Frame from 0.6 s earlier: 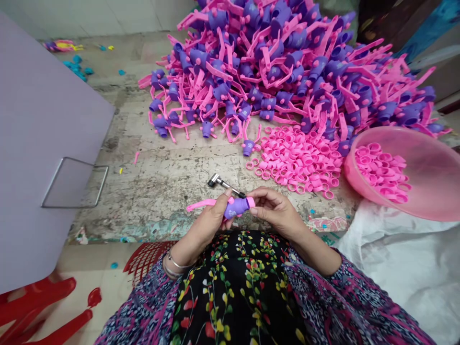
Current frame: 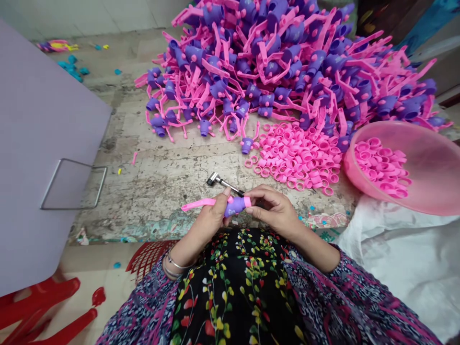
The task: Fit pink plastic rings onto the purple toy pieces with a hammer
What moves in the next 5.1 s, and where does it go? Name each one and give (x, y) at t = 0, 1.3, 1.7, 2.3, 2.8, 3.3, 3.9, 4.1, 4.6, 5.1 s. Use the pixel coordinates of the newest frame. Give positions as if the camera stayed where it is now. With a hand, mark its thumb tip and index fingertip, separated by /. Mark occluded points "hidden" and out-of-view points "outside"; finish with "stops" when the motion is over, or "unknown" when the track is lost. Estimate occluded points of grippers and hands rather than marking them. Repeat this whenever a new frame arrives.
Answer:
purple toy piece with pink legs: (233, 206) (231, 208) (231, 207) (231, 208) (234, 205) (249, 207) (252, 210) (250, 207) (225, 199) (224, 198)
pink plastic ring: (247, 202) (246, 203) (245, 201) (246, 204) (250, 202) (262, 209) (261, 211) (260, 208) (238, 197) (236, 192)
small black-handled hammer: (235, 190) (235, 190) (235, 190) (235, 190) (235, 190) (235, 190) (235, 190) (235, 190) (235, 190) (245, 197)
left hand: (229, 191)/(231, 213) (235, 188)/(238, 216) (233, 187)/(236, 216) (234, 188)/(233, 218) (232, 188)/(234, 214) (245, 193)/(247, 208) (248, 195)/(248, 209) (246, 193)/(244, 208) (226, 179)/(233, 194) (226, 179)/(228, 195)
right hand: (245, 210)/(243, 197) (239, 211)/(232, 197) (240, 210)/(238, 199) (242, 210)/(238, 201) (255, 195)/(243, 193) (258, 171)/(232, 188) (258, 173)/(234, 188) (253, 171)/(233, 187) (261, 204)/(261, 198) (255, 209)/(259, 202)

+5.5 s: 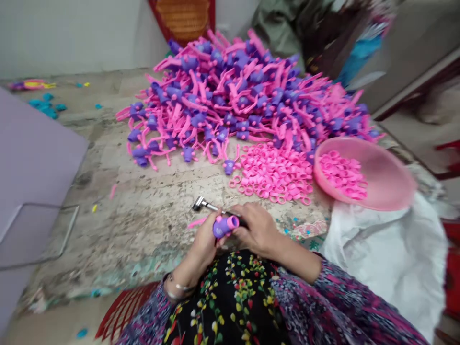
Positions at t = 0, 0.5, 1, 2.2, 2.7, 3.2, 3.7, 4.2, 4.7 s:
purple toy piece with pink legs: (221, 227) (226, 227) (227, 225) (223, 211) (222, 209) (225, 210) (222, 215) (223, 217) (219, 218)
pink plastic ring: (234, 222) hidden hidden hidden hidden hidden (234, 208) (234, 211) (231, 211)
left hand: (222, 208)/(223, 222) (230, 212)/(229, 222) (234, 211)/(230, 214) (217, 198)/(221, 209) (216, 198)/(219, 207) unknown
right hand: (234, 231)/(230, 211) (224, 231)/(225, 212) (223, 218)/(227, 206) (230, 201)/(233, 211) (227, 198)/(231, 211) (234, 199)/(235, 213) (249, 197)/(243, 216) (241, 207)/(238, 211) (239, 213)/(237, 210)

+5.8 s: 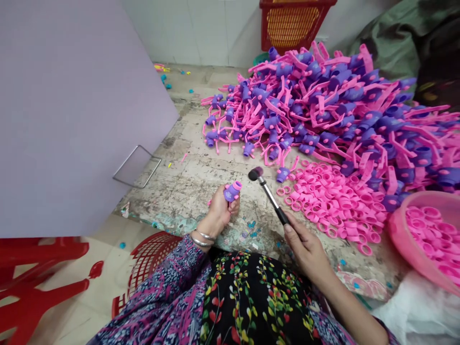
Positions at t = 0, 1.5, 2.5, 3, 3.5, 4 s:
purple toy piece with pink legs: (231, 193) (238, 189) (277, 215) (424, 283) outside hidden
pink plastic ring: (237, 185) (245, 184) (288, 213) hidden hidden hidden
small black-handled hammer: (272, 200) (281, 198) (279, 213) stops
left hand: (229, 186)/(233, 196) (235, 183)/(240, 193) (271, 202)/(279, 203) (289, 252)/(287, 244) (287, 252)/(283, 248) (284, 252)/(283, 247)
right hand: (283, 227)/(277, 212) (288, 222)/(281, 210) (273, 223)/(270, 212) (437, 288)/(425, 275) unknown

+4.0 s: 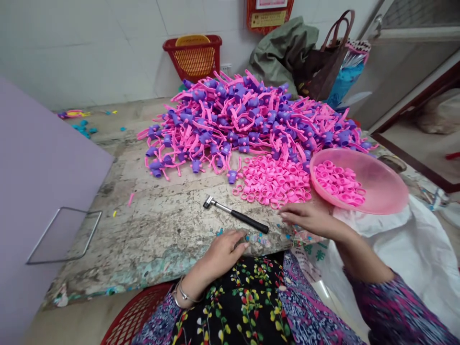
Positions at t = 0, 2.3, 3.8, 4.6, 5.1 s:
purple toy piece with pink legs: (232, 176) (235, 203) (216, 233) (225, 236) (229, 240)
right hand: (280, 214)/(277, 218) (232, 218)/(231, 194) (253, 214)/(248, 213) (265, 202)/(271, 197) (264, 202)/(266, 196)

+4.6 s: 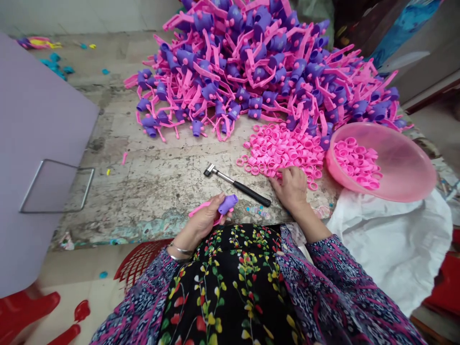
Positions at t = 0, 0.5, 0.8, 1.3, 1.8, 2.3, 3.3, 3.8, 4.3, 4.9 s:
pink plastic ring: hidden hidden hidden hidden (254, 186) (244, 195) (243, 192) (244, 196) (244, 198) (247, 194)
left hand: (227, 193)/(230, 204) (232, 203)/(230, 206) (230, 200)/(227, 202) (225, 190)/(227, 200) (227, 186)/(238, 199) (223, 191)/(241, 196) (213, 187)/(235, 197) (222, 194)/(236, 197) (227, 198)/(239, 204) (221, 191)/(234, 206)
right hand: (271, 176)/(277, 172) (269, 176)/(272, 170) (270, 177)/(273, 172) (274, 174)/(275, 168) (255, 183)/(251, 182) (249, 193)/(241, 191) (246, 194)/(243, 188) (247, 196)/(243, 191) (244, 203)/(239, 194) (248, 199)/(244, 188)

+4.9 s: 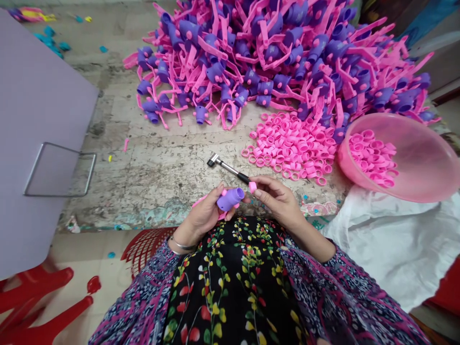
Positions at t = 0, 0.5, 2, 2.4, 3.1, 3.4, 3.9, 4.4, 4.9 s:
purple toy piece with pink legs: (228, 200) (235, 198) (248, 190) (276, 172) (236, 207) (237, 204) (234, 202) stops
pink plastic ring: (252, 187) (249, 193) (262, 183) (295, 170) (249, 204) (253, 201) (247, 196) stops
left hand: (226, 183)/(238, 198) (233, 188)/(236, 197) (243, 202)/(232, 172) (210, 187)/(204, 172) (238, 185)/(243, 211) (240, 185)/(243, 215) (238, 184)/(243, 210) (235, 186)/(243, 212) (232, 186)/(240, 210)
right hand: (254, 192)/(249, 181) (251, 195)/(245, 186) (259, 185)/(260, 176) (290, 172)/(294, 161) (255, 219)/(241, 213) (255, 211)/(246, 196) (250, 204)/(243, 190) (245, 204)/(242, 193) (240, 201)/(244, 191)

